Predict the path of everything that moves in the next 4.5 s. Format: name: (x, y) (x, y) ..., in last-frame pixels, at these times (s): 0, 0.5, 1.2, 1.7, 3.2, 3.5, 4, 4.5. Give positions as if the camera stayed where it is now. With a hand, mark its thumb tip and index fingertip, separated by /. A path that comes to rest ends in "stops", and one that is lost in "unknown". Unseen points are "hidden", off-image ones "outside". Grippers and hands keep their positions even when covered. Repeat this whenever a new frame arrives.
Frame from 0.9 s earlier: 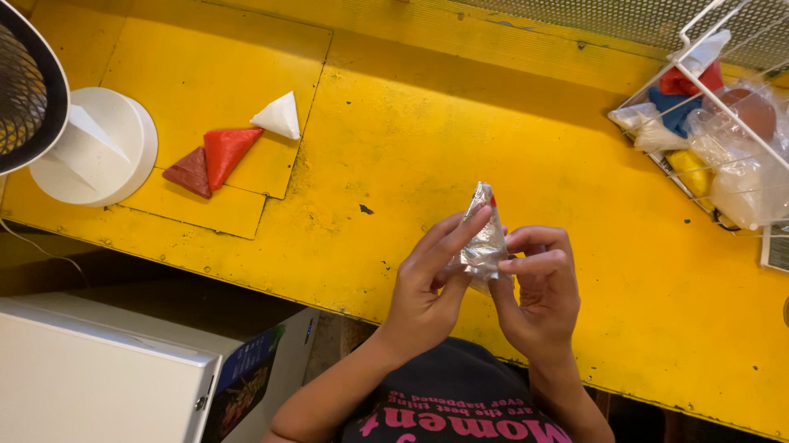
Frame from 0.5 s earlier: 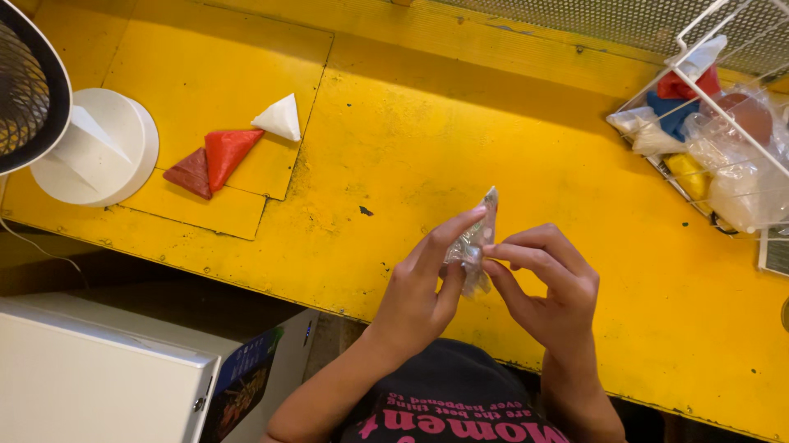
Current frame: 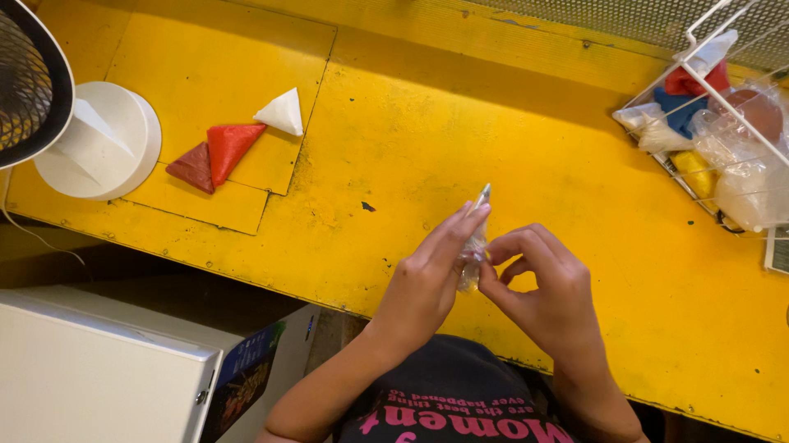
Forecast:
silver foil wrapper folded into a triangle: (473, 246) (477, 245) (450, 232) (470, 244) (448, 269) (435, 267) (463, 246) (460, 236)
left hand: (457, 257)/(481, 205) (466, 249)/(489, 211) (445, 228)/(454, 166) (458, 260)/(430, 175) (378, 208)/(427, 245) (338, 219)/(399, 242) (460, 265)/(452, 211) (458, 252)/(451, 214)
right hand: (482, 266)/(489, 252) (479, 273)/(494, 279) (453, 283)/(475, 250) (491, 255)/(491, 221) (457, 268)/(460, 250) (475, 299)/(459, 234) (487, 251)/(488, 245) (495, 241)/(486, 241)

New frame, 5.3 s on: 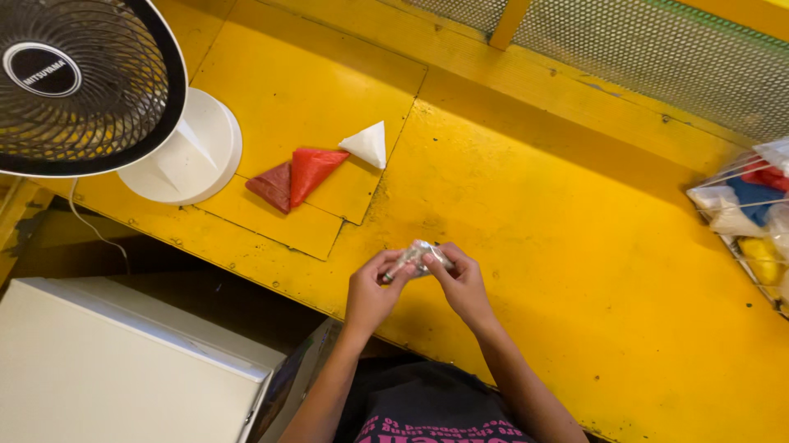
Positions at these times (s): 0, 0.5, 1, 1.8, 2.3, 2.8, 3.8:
silver foil wrapper folded into a triangle: (417, 260) (346, 241) stops
white folded plastic bag: (775, 154) (775, 154) (775, 154) (775, 154) (779, 144) (737, 277) (556, 320)
left hand: (408, 265)/(403, 251) (424, 258)/(412, 219) (588, 321)/(599, 293) (711, 243)/(713, 215) (628, 258)/(626, 242) (633, 278)/(645, 272) (532, 338)/(548, 299)
right hand: (430, 259)/(425, 257) (505, 303)/(515, 285) outside (728, 154)/(711, 150) (765, 145)/(742, 148) (735, 328)/(711, 325) (539, 339)/(548, 319)

